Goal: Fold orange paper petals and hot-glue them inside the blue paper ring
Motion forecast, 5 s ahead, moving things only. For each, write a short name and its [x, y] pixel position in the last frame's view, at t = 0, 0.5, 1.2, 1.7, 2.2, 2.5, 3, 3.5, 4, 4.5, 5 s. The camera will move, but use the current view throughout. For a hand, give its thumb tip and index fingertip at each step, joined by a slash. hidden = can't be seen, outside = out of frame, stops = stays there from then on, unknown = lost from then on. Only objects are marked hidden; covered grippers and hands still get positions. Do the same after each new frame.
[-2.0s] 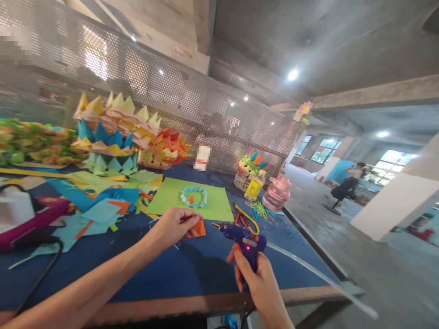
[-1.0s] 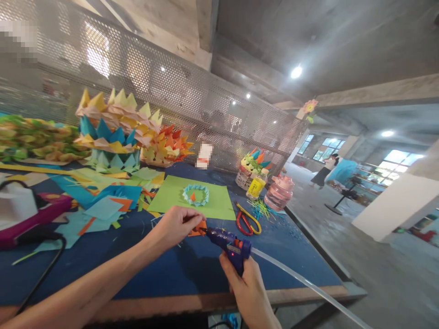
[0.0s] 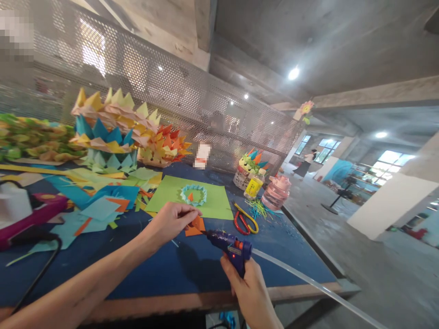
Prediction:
dark blue hot glue gun: [234, 248] [294, 246] [299, 253] stops
folded orange paper petal: [198, 222] [193, 219] [184, 214] [187, 189] [187, 188] [187, 191] [187, 197] [187, 203] [186, 208] hidden hidden
blue paper ring: [194, 195] [194, 195] [194, 195] [194, 195] [201, 192] [196, 184] [194, 184] [191, 189] [191, 195] [191, 200] [192, 201]
left hand: [201, 214]/[202, 217] [199, 211]/[200, 214] [190, 207]/[189, 208] [190, 185]/[190, 187] [187, 184]/[191, 184] [187, 188]/[192, 190] [188, 197]/[195, 197] [188, 200]/[193, 204] [187, 204]/[192, 209] stops
right hand: [225, 259]/[225, 258] [287, 251]/[289, 259] [303, 256]/[306, 258] [214, 210]/[209, 207] [200, 204]/[199, 204] [198, 205]/[194, 209] [197, 205]/[193, 208] [193, 208]/[192, 210] [192, 215]/[190, 214] stops

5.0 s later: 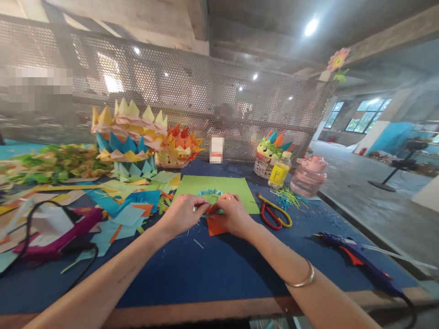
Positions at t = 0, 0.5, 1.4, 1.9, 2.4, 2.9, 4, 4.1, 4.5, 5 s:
folded orange paper petal: hidden hidden [214, 208] [214, 208] [215, 209] [211, 210] [226, 197] stops
blue paper ring: [210, 199] [211, 200] [215, 200] [216, 200] [215, 201] [214, 203] [214, 195] [214, 190] stops
left hand: [207, 206]/[213, 209] [209, 207]/[212, 210] [209, 207]/[209, 210] [209, 208]/[209, 211] [211, 208]/[208, 207] [206, 215]/[205, 217] [207, 211]/[208, 216] [206, 211]/[207, 216] [202, 201]/[200, 210] [204, 204]/[205, 209]
right hand: [212, 215]/[211, 213] [212, 216]/[211, 214] [213, 216]/[212, 212] [211, 215]/[213, 214] [213, 217]/[213, 213] [213, 216]/[210, 215] [228, 218]/[230, 211] [225, 224]/[226, 213] [225, 220]/[223, 215] [221, 229]/[222, 223]

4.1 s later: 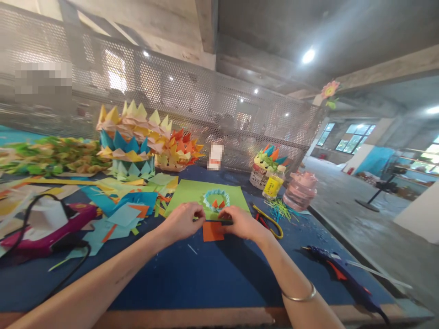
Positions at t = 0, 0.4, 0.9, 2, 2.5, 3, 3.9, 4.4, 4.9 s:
orange paper square: [213, 232] [213, 232] [209, 238] [210, 213] [214, 203] [213, 202] [215, 204] stops
left hand: [203, 217]/[203, 222] [200, 207]/[197, 215] [201, 210]/[201, 215] [212, 210]/[209, 211] [210, 202]/[212, 206] [214, 205]/[212, 206] [215, 205]/[211, 210] [215, 211]/[214, 213] [216, 211]/[207, 217]
right hand: [219, 231]/[221, 220] [220, 228]/[218, 222] [215, 236]/[216, 230] [219, 209]/[217, 205] [215, 206]/[220, 210] [217, 203]/[223, 207] [216, 204]/[224, 200] stops

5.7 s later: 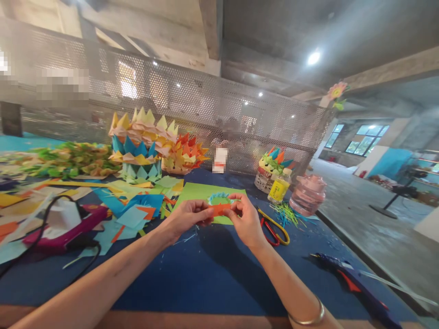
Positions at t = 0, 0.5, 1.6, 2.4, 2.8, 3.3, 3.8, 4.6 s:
orange paper square: [219, 211] [213, 215] [216, 265] [213, 266] [214, 265] [214, 264] [215, 264] [217, 266]
left hand: [218, 207]/[211, 215] [214, 206]/[212, 209] [204, 262]/[215, 246] [198, 291]/[216, 284] [200, 293]/[216, 285] [204, 300]/[218, 283] unknown
right hand: [223, 209]/[229, 199] [221, 210]/[225, 200] [229, 263]/[222, 269] [221, 274]/[225, 275] [222, 273]/[224, 274] [222, 273]/[224, 273] [227, 267]/[225, 263] [236, 299]/[220, 278]

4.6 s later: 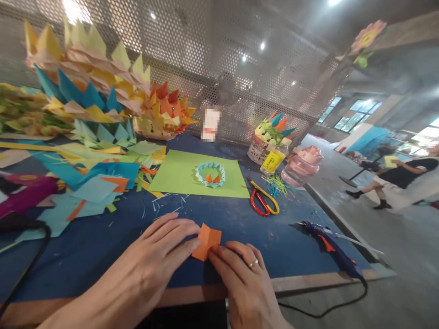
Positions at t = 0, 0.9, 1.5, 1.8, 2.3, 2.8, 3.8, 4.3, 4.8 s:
orange paper square: [207, 243] [210, 249] [205, 247] [204, 248] [203, 247] [201, 247] stops
left hand: [182, 249]/[203, 245] [202, 250]/[203, 261] [194, 264]/[205, 264] [184, 287]/[202, 272] [193, 293]/[202, 269] [182, 300]/[204, 269] [187, 306]/[202, 274] unknown
right hand: [227, 274]/[210, 254] [224, 287]/[208, 265] [225, 277]/[208, 264] [226, 272]/[208, 263] [223, 276]/[207, 263] [225, 270]/[209, 258] [209, 244]/[212, 254] [208, 245]/[210, 254] [215, 240]/[210, 243]

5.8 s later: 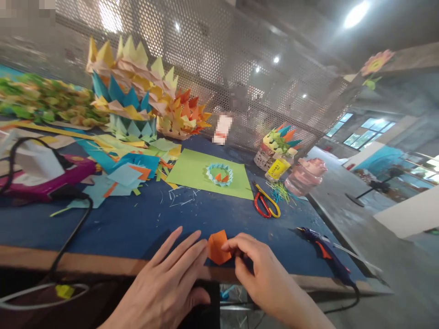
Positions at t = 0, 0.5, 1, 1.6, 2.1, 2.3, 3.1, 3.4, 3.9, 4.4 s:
left hand: [211, 283]/[214, 251] [207, 270]/[215, 252] [212, 252]/[218, 254] [211, 250]/[211, 252] [208, 246]/[210, 252] [211, 244]/[212, 246] [206, 245]/[215, 241] [198, 258]/[218, 249] [187, 278]/[215, 260] [188, 277]/[214, 266]
right hand: [239, 254]/[224, 253] [219, 255]/[214, 259] [224, 255]/[225, 256] [236, 253]/[225, 251] [237, 251]/[225, 253] [237, 248]/[225, 249] [230, 255]/[219, 254] [248, 243]/[235, 245] [230, 250]/[223, 257] [217, 251]/[222, 254]

